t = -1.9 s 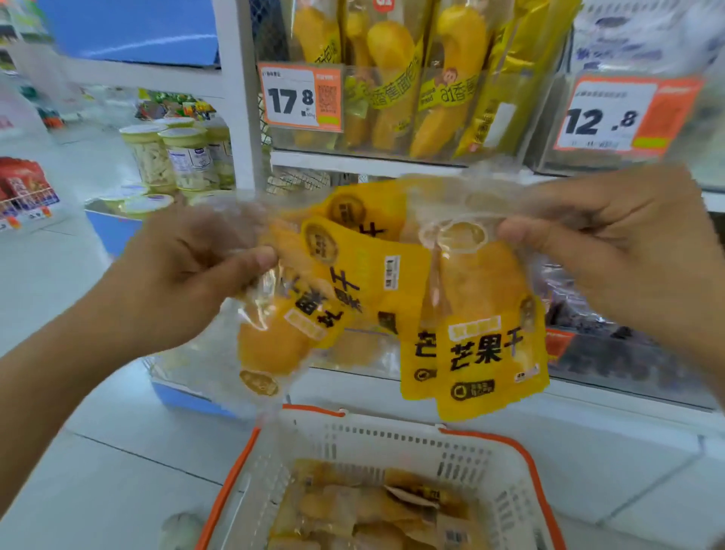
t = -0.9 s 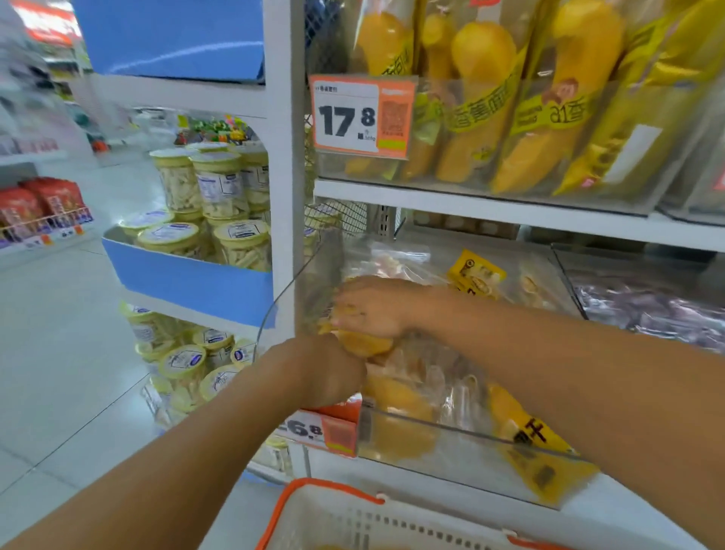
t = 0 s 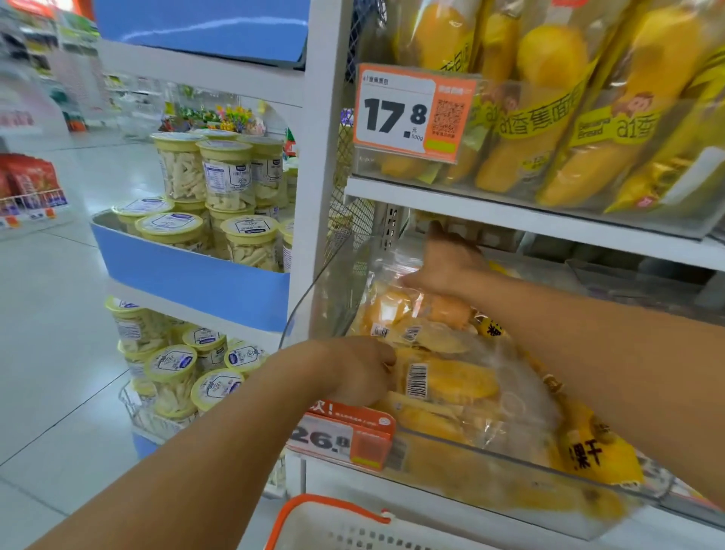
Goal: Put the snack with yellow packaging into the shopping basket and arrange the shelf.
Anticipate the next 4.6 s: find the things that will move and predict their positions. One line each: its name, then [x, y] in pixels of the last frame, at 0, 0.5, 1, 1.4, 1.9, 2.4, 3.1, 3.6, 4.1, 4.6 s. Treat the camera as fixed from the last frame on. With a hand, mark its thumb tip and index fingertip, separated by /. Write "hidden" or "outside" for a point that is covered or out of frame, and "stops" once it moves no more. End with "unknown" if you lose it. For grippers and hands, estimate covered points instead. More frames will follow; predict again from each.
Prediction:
yellow dried mango packet: [397, 308] [397, 308] [356, 312] [387, 298] [386, 298] [387, 297] [385, 296] [389, 304] [378, 309] hidden
clear dried mango packet with barcode: [431, 337] [431, 337] [426, 337] [355, 346] [354, 344] [349, 339] [350, 344] [355, 336] [364, 321] [379, 304]
left hand: [389, 378]/[393, 375] [399, 358]/[376, 362] [426, 366]/[399, 375] [368, 322]/[366, 268] [340, 324]/[370, 288] [343, 286]/[378, 269] [340, 343]/[371, 274] [343, 299]/[390, 269] [368, 284]/[405, 270] [356, 257]/[363, 249]
right hand: [396, 291]/[428, 244] [404, 302]/[436, 271] [369, 311]/[373, 304] [428, 311]/[457, 294] [481, 332]/[450, 346] [427, 297]/[443, 294] [375, 357]/[380, 346] [444, 365]/[468, 368] [385, 320]/[394, 279] [391, 283]/[410, 300]

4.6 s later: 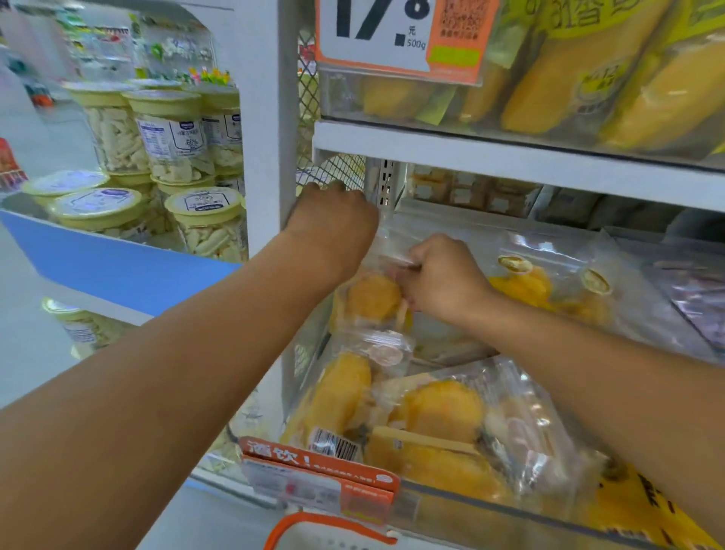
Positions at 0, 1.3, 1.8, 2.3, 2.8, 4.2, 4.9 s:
yellow dried mango packet: hidden [421, 340] [438, 306] [369, 316] [355, 313] hidden hidden
clear dried mango packet with barcode: [436, 408] [436, 408] [436, 408] [436, 408] [436, 408] [371, 341] [365, 329]
yellow dried mango packet: [342, 451] [342, 451] [342, 451] [342, 451] [342, 451] [342, 451] [336, 414]
left hand: [340, 235]/[349, 225] [342, 255]/[362, 228] [347, 247]/[368, 229] [376, 264]/[397, 223] [340, 240]/[368, 206] [367, 287]/[362, 260] [366, 295]/[363, 255]
right hand: [387, 266]/[411, 287] [435, 359]/[418, 342] [449, 312]/[443, 292] [375, 306]/[385, 303] [358, 383]/[387, 368] [377, 274]/[419, 255] [352, 424]/[368, 379]

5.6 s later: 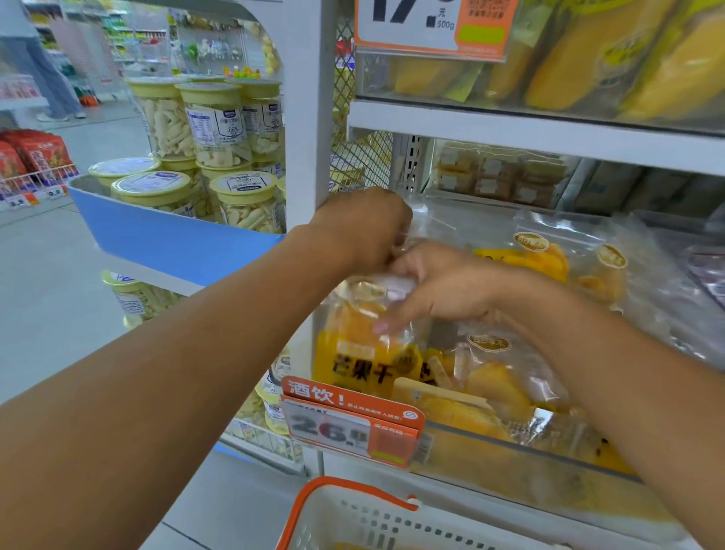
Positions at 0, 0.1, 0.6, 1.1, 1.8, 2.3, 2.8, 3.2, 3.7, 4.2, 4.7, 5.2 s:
yellow dried mango packet: [362, 335] [384, 319] [380, 318] [390, 303] [408, 307] hidden hidden hidden hidden hidden hidden hidden
yellow dried mango packet: [444, 369] [444, 369] [444, 369] [432, 375] [492, 367] [467, 319] [496, 304] [446, 307] [401, 290] [394, 312] hidden hidden
clear dried mango packet with barcode: [459, 420] [459, 420] [459, 420] [459, 420] [459, 420] [459, 420] [459, 420] [459, 420] [419, 351] [438, 354] [410, 346] [386, 351]
left hand: [395, 248]/[396, 238] [415, 214]/[395, 237] [426, 266]/[403, 254] [379, 302]/[389, 242] [402, 284]/[428, 225] [406, 322]/[405, 313] [451, 324]/[433, 309] [399, 301]/[408, 259] [377, 277]/[386, 249] [358, 262]/[352, 278] [417, 346]/[406, 265] [394, 359]/[425, 249]
right hand: [370, 338]/[383, 307] [390, 293]/[415, 275] [391, 285]/[419, 272] [440, 393]/[431, 358] [499, 336]/[482, 303] [463, 358]/[461, 328] [457, 311]/[451, 304] [502, 410]/[515, 397] [423, 315]/[447, 296] [416, 315]/[458, 309] [411, 261]/[438, 298] [381, 355]/[386, 296]

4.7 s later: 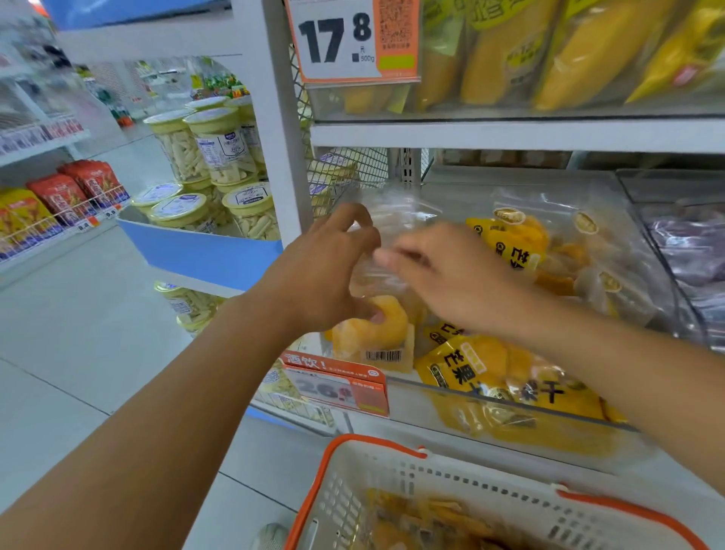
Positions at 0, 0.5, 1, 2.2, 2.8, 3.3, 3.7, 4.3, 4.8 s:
clear dried mango packet with barcode: [376, 323] [363, 328] [362, 324] hidden hidden hidden hidden hidden hidden
yellow dried mango packet: [467, 363] [467, 363] [471, 359] [344, 326] [346, 321] stops
left hand: [392, 322]/[381, 255] [373, 334]/[390, 241] [367, 321]/[388, 244] [359, 329]/[377, 258] [337, 327]/[370, 254] [345, 334]/[371, 250] [349, 330]/[374, 245] [348, 327]/[366, 237] [348, 320]/[363, 234]
right hand: [373, 254]/[401, 282] [363, 332]/[372, 281] [515, 397]/[485, 317] [417, 292]/[413, 283] [405, 276]/[399, 278] [400, 182]/[387, 225] [425, 182]/[392, 232] [416, 196]/[411, 231] [400, 267]/[385, 264]

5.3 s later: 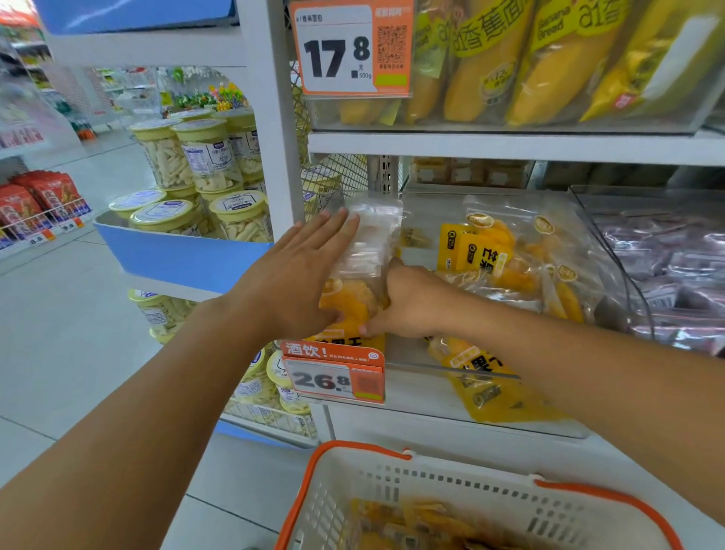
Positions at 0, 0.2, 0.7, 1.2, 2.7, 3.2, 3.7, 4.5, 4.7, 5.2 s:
yellow dried mango packet: [346, 306] [354, 312] [407, 333] [407, 333] [407, 333] hidden hidden hidden hidden hidden
yellow dried mango packet: [476, 361] [476, 361] [468, 341] [514, 254] [435, 253] [430, 332] [371, 344] [352, 339] [353, 328] [368, 339]
yellow dried mango packet: hidden hidden hidden [502, 348] [469, 331] [462, 347] [411, 359] [380, 352] [367, 333] [384, 345]
left hand: [349, 315]/[356, 208] [358, 280]/[357, 211] [424, 277]/[420, 255] [492, 272]/[429, 216] [435, 254]/[424, 202] [451, 271]/[430, 313] [384, 296]/[379, 299] [376, 329]/[362, 267] [359, 335]/[353, 275] [422, 309]/[406, 241]
right hand: [355, 335]/[388, 302] [423, 314]/[420, 276] [466, 369]/[465, 304] [523, 251]/[530, 259] [488, 374]/[485, 303] [443, 311]/[469, 306] [372, 335]/[399, 267] [373, 320]/[398, 327] [365, 320]/[376, 306] [494, 403]/[496, 335]

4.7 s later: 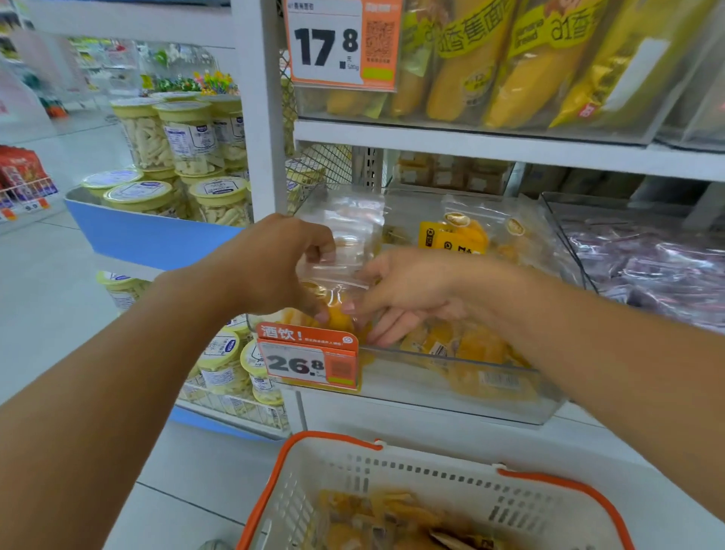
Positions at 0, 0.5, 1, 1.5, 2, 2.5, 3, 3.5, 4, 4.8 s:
yellow dried mango packet: [328, 312] [343, 323] hidden hidden hidden hidden hidden hidden hidden hidden
yellow dried mango packet: [342, 318] [358, 329] hidden hidden hidden hidden hidden hidden hidden hidden
clear dried mango packet with barcode: [436, 338] [443, 330] [433, 264] [361, 290] [318, 307] [322, 312] [317, 312] hidden hidden hidden
clear dried mango packet with barcode: [489, 361] [489, 361] [489, 361] [489, 361] [489, 361] [489, 361] [455, 360] [359, 271] [299, 309] [298, 318]
left hand: [334, 321]/[332, 262] [396, 295]/[384, 231] [435, 299]/[428, 268] [327, 283]/[323, 251] [305, 265]/[336, 255] [337, 314]/[332, 283] [330, 295]/[324, 267] [318, 266]/[315, 268] [317, 251]/[305, 266] [300, 324]/[297, 310]
right hand: [341, 306]/[353, 295] [460, 390]/[467, 329] [442, 272]/[452, 237] [375, 250]/[397, 241] [357, 230]/[364, 259] [460, 340]/[470, 313] [442, 393]/[464, 337] [395, 264]/[383, 250] [314, 328]/[335, 317] [318, 339]/[317, 318]

